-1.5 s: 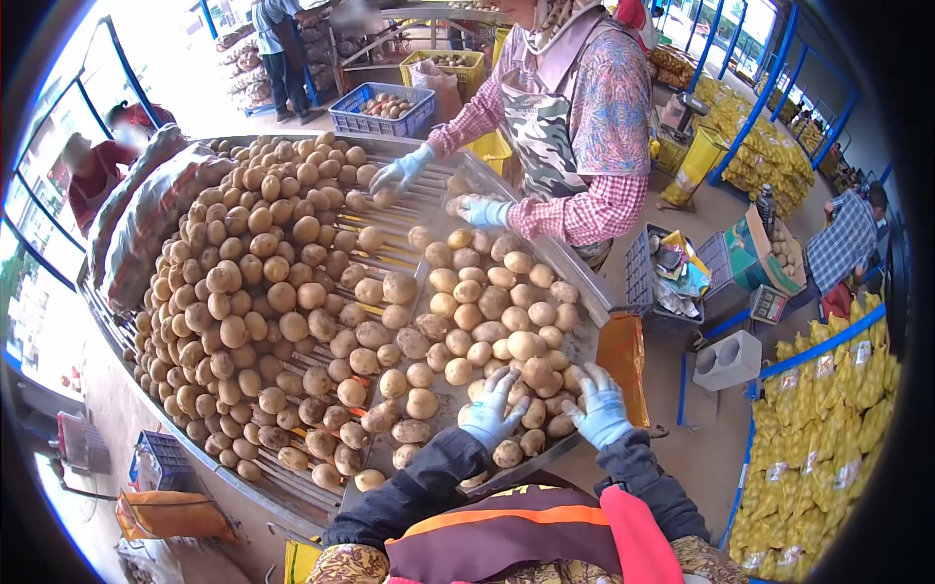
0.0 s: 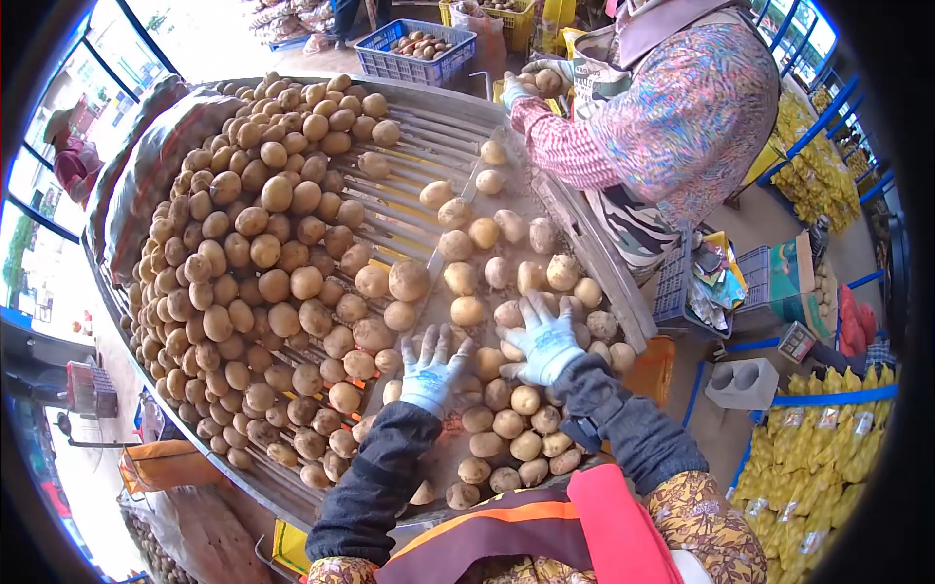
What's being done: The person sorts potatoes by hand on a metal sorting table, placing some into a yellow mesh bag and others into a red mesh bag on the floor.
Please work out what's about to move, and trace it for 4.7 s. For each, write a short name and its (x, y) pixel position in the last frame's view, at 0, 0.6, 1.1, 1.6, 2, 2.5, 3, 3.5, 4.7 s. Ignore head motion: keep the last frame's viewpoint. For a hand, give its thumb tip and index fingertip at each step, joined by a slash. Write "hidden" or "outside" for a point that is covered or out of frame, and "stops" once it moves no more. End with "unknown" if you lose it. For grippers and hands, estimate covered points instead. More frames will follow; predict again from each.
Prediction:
oblong brown potato: (374, 428) (374, 428) (374, 428) (374, 428) (374, 428) (374, 428) (377, 428) (434, 426) hidden
left hand: (468, 390)/(465, 341) (500, 448)/(525, 416) (487, 461)/(485, 417) (478, 392)/(489, 384) (435, 399)/(443, 400) (486, 466)/(500, 417) (393, 473)/(366, 432) (413, 483)/(410, 445) (325, 504)/(330, 482)
right hand: (504, 366)/(501, 324) (574, 414)/(586, 383) (498, 328)/(508, 312) (483, 437)/(490, 409) (529, 334)/(543, 321) (573, 433)/(581, 395) (551, 436)/(567, 406) (492, 487)/(492, 465) (419, 423)/(397, 401)

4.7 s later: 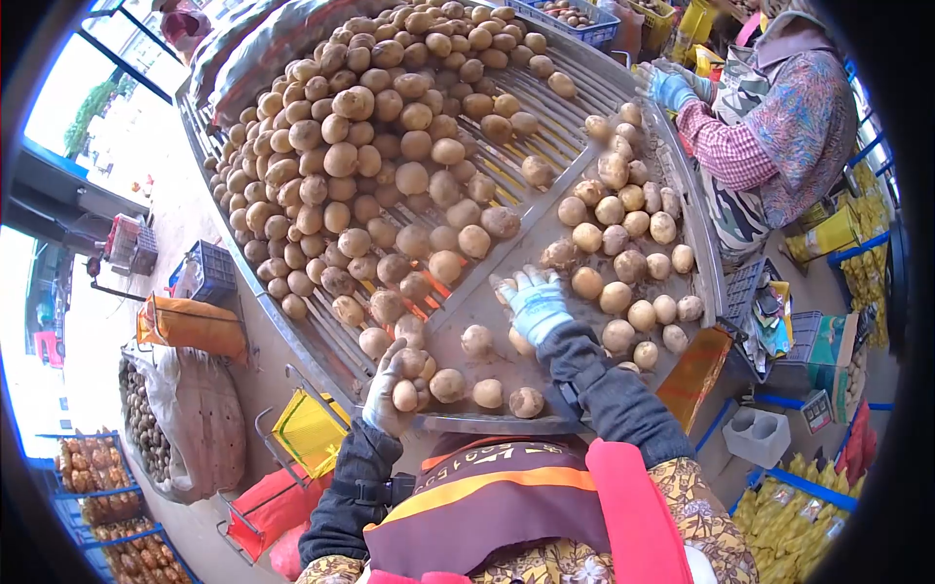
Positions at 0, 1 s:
handful of potatoes: (406, 391) (319, 370)
left hand: (393, 359)/(402, 343) (281, 363)/(310, 350)
right hand: (514, 309)/(502, 281) (414, 373)/(411, 351)

